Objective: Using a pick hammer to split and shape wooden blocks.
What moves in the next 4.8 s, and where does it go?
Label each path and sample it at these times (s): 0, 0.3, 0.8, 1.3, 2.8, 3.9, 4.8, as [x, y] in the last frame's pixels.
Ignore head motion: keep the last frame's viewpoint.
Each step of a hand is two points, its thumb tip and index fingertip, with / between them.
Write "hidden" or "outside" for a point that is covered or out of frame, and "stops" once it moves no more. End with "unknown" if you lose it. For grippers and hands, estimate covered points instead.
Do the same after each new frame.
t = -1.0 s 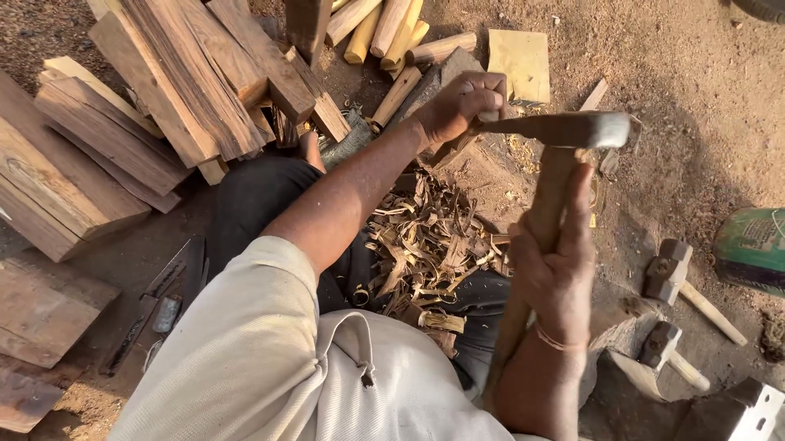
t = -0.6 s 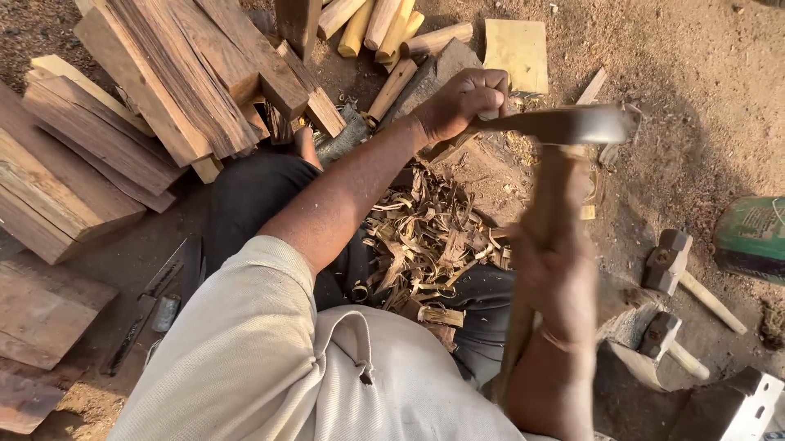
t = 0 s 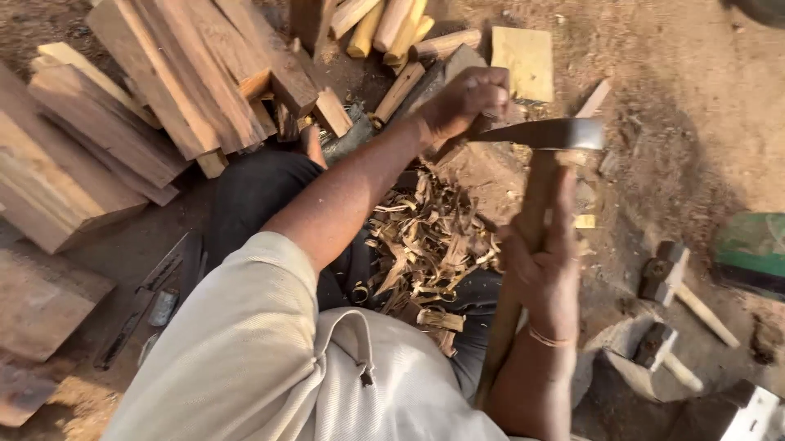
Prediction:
pick hammer with wooden handle: [541, 179] [577, 186] [573, 186] [576, 184] [548, 177] [554, 181] [561, 168]
left hand: [505, 91]/[500, 102] [504, 87]/[500, 98] [510, 82]/[504, 99] [508, 88]/[497, 104] [513, 74]/[508, 90] [509, 64]/[500, 84] [515, 78]/[499, 100]
right hand: [515, 232]/[573, 172] [527, 232]/[594, 180] [530, 237]/[606, 185] [537, 241]/[613, 183] [520, 230]/[576, 170] [517, 229]/[584, 172] [530, 230]/[601, 172]

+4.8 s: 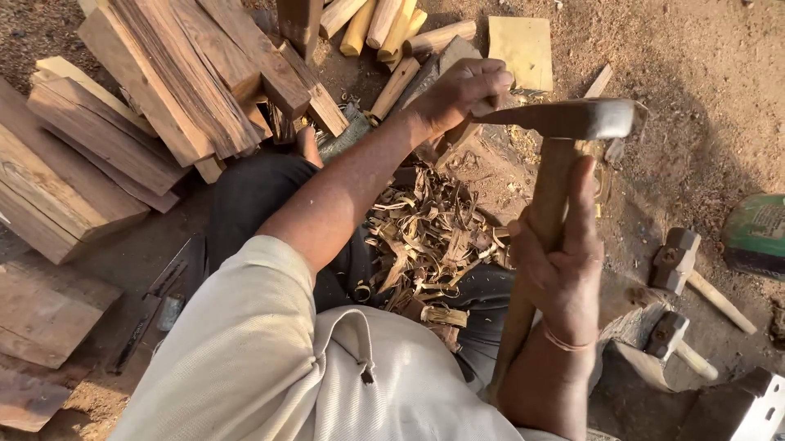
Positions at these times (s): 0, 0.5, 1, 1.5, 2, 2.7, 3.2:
pick hammer with wooden handle: [554, 172] [569, 178] [568, 180] [586, 183] [585, 187] [528, 188] [523, 186]
right hand: [528, 234]/[593, 174] [536, 237]/[605, 174] [528, 236]/[593, 178] [535, 240]/[611, 182] [529, 242]/[602, 186] [511, 241]/[564, 185] [504, 232]/[552, 175]

